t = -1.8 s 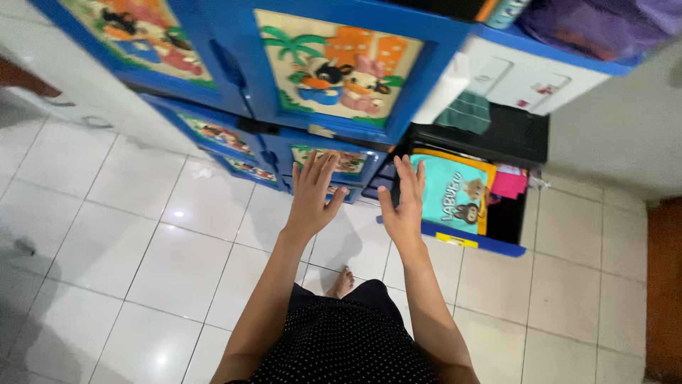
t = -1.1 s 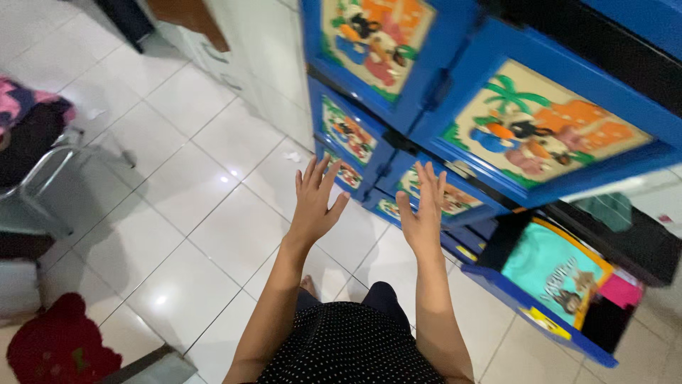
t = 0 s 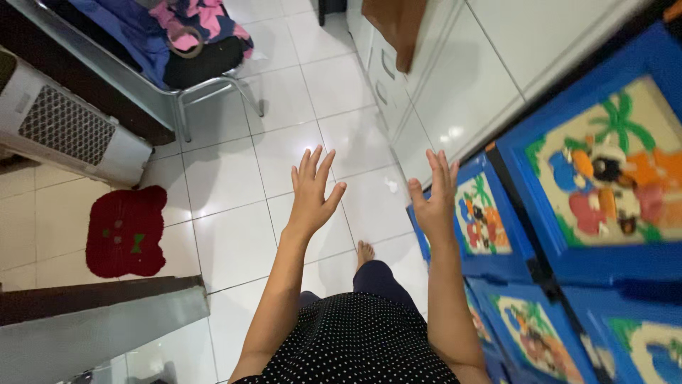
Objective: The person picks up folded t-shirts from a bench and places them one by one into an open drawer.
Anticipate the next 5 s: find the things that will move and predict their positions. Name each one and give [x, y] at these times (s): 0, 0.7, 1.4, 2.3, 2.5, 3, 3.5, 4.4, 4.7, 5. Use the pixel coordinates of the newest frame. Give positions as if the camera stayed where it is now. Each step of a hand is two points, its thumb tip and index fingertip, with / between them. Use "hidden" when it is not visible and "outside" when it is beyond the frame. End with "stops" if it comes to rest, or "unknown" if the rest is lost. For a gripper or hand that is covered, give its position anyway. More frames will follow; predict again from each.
left hand: [344, 185]/[333, 152] [346, 83]/[320, 51] outside outside outside outside outside outside outside outside
right hand: [410, 179]/[429, 151] [389, 66]/[397, 31] outside outside outside outside outside outside outside outside

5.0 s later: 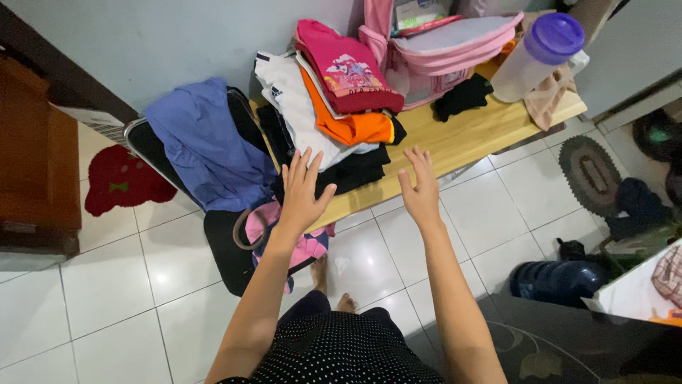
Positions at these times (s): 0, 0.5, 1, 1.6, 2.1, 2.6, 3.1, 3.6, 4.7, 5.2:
pink folded t-shirt with pony print: [346, 69] [346, 69] [344, 62] [336, 42] [338, 81] [334, 108] [335, 118] [336, 147] [257, 242] [170, 308]
left hand: [333, 187]/[320, 153] [305, 124]/[289, 91] [286, 107]/[272, 75] [295, 97]/[278, 65] [296, 73]/[317, 78] [303, 95]/[307, 92] [304, 105]/[309, 100] [302, 143]/[302, 134] [213, 293]/[203, 277] outside/[84, 380]
right hand: [401, 171]/[406, 151] [348, 92]/[350, 72] [323, 87]/[321, 55] [339, 45]/[339, 42] [325, 88]/[321, 86] [351, 82]/[354, 67] [357, 94]/[358, 85] [363, 128]/[359, 110] [266, 234]/[253, 218] [146, 312]/[130, 301]

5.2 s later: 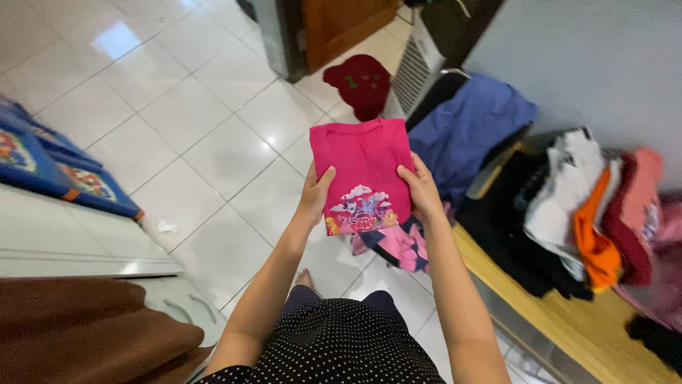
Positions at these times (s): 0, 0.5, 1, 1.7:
pink folded t-shirt with pony print: [361, 176] [261, 143] [197, 104] [155, 26]
left hand: [332, 167]/[331, 151] [224, 140]/[223, 123] [163, 108]/[161, 96] [125, 34]/[119, 28]
right hand: [398, 167]/[396, 150] [293, 128]/[290, 113] [224, 81]/[218, 67] outside

